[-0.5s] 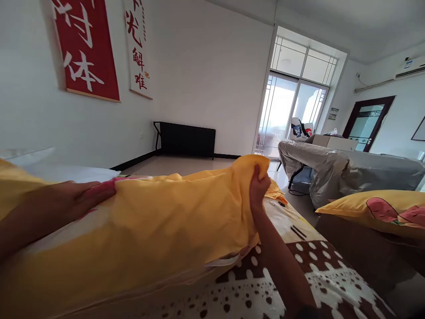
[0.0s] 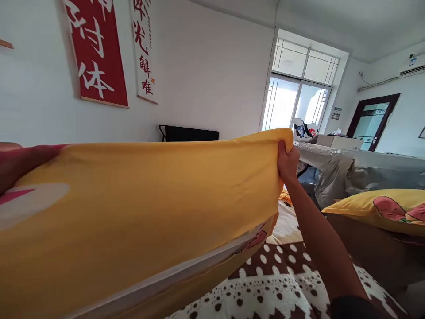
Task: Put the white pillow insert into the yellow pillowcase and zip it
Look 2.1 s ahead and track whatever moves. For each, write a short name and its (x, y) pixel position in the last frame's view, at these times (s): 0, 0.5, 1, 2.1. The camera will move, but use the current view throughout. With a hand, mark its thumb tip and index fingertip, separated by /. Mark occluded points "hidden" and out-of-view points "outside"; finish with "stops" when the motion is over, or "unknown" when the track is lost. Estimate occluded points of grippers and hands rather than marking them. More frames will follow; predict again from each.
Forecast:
yellow cartoon pillowcase: (136, 217) (146, 229) (112, 234) (203, 197)
white pillow insert: (166, 279) (176, 287) (193, 289) (219, 235)
right hand: (282, 139)/(281, 150) (281, 141)/(277, 152) (281, 125)/(282, 141) unknown

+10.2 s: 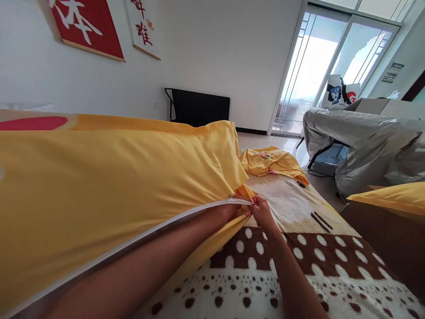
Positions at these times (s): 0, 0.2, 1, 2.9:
yellow cartoon pillowcase: (120, 191) (121, 192) (128, 188) (132, 193)
right hand: (249, 204)/(248, 206) (249, 203)/(246, 201) (248, 209)/(247, 213) (254, 212)/(254, 213)

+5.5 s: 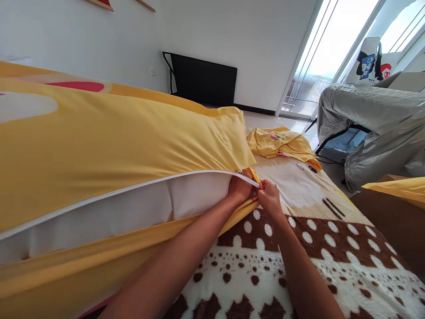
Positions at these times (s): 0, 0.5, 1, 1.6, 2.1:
yellow cartoon pillowcase: (126, 164) (122, 163) (112, 209) (147, 156) (211, 174)
white pillow insert: (129, 211) (127, 210) (97, 178) hidden hidden
left hand: (252, 182)/(251, 186) (259, 185)/(254, 185) (245, 176)/(243, 178) outside (209, 79)/(208, 88)
right hand: (260, 191)/(255, 190) (255, 188)/(254, 190) (251, 187)/(253, 183) (323, 208)/(297, 193) (181, 252)/(179, 218)

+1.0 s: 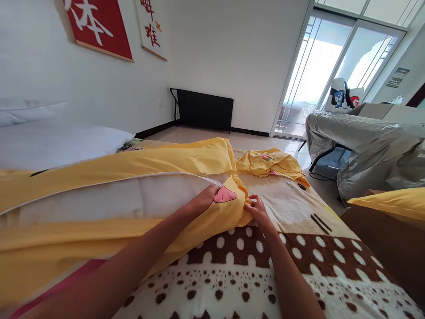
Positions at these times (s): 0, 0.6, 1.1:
yellow cartoon pillowcase: (126, 226) (170, 183) (207, 193)
left hand: (235, 195)/(235, 196) (198, 73)/(204, 83) (207, 127)/(207, 131)
right hand: (244, 205)/(246, 202) (281, 214)/(270, 206) (182, 256)/(181, 230)

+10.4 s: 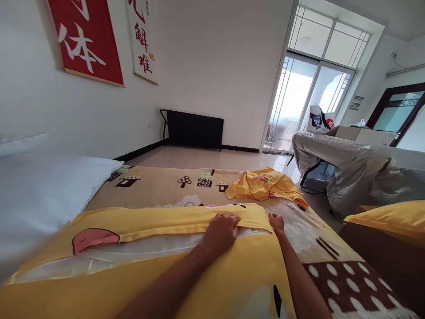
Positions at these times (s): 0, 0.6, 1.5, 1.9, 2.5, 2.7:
yellow cartoon pillowcase: (163, 266) (162, 272) (173, 269) (171, 268) (168, 268) (164, 272)
white pillow insert: (143, 249) (144, 254) (159, 251) (161, 248) (158, 251) (156, 253)
left hand: (237, 227)/(240, 227) (245, 239)/(251, 238) (263, 233)/(258, 234) (264, 234)/(259, 236) (264, 233)/(270, 219) (264, 232)/(269, 226)
right hand: (266, 209)/(264, 217) (260, 215)/(253, 212) (266, 218)/(259, 206) (274, 216)/(266, 211) (269, 217)/(266, 206) (274, 217)/(265, 205)

